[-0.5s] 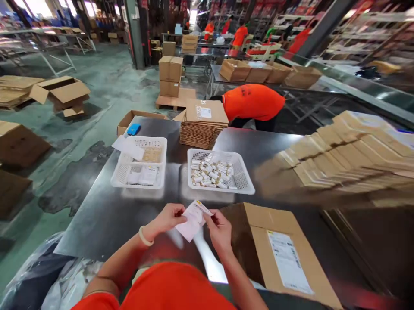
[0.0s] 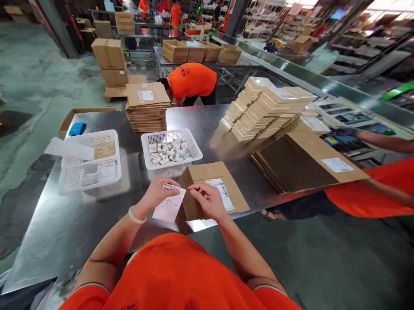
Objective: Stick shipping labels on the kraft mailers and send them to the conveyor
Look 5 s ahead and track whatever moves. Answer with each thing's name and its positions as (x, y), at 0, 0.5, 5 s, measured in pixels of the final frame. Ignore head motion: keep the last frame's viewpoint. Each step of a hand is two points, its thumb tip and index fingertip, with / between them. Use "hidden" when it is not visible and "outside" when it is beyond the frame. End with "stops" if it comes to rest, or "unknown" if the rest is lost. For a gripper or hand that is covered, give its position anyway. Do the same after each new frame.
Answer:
white shipping label with yellow corner: (169, 203) (181, 205) hidden
left hand: (184, 192)/(180, 189) (197, 197)/(192, 194) (97, 158)/(97, 159)
right hand: (190, 190)/(188, 191) (199, 193)/(198, 200) (108, 171)/(109, 172)

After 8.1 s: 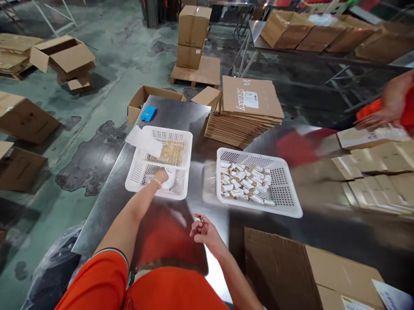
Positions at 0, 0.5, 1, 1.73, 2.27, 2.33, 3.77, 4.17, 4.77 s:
bunch of white shipping labels: hidden (170, 216) (180, 223) (180, 223) (180, 222) (180, 222) (188, 216) stops
white shipping label with yellow corner: hidden (167, 216) (179, 224) (179, 224) (179, 223) (179, 223) (182, 219) stops
white pen with black tip: (197, 220) (209, 220) (211, 234) (213, 253) (209, 261) (205, 259) (200, 234) (204, 236) (209, 240)
right hand: (192, 234)/(195, 219) (224, 214)/(199, 214) unknown

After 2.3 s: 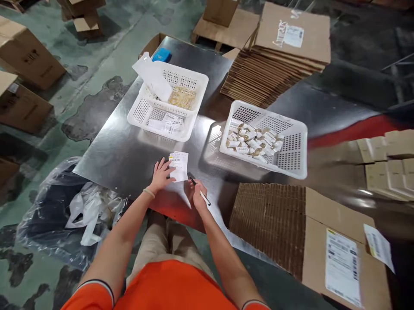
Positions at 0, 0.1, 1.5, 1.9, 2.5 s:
bunch of white shipping labels: (179, 166) (179, 166) (188, 162) stops
white pen with black tip: (202, 195) (198, 193) (198, 175) (201, 177) (205, 180)
left hand: (173, 179)/(175, 170) (173, 179)/(175, 170) (180, 174)/(180, 160) stops
right hand: (196, 182)/(188, 184) (191, 182)/(186, 181) (190, 168)/(189, 175) unknown

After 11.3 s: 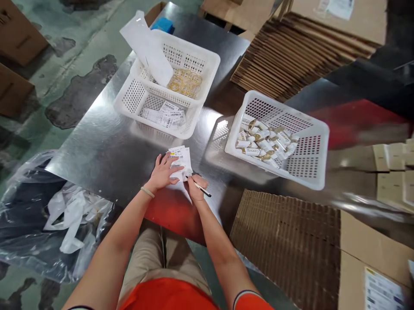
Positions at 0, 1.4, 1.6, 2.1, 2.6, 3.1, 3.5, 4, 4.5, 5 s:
right hand: (190, 174)/(191, 187) (190, 179)/(187, 175) (192, 181)/(190, 176) (188, 171)/(187, 178) (186, 171)/(186, 182) (186, 172)/(187, 182) (186, 172)/(187, 183) (186, 171)/(187, 182) (189, 171)/(190, 182) (189, 171)/(190, 183)

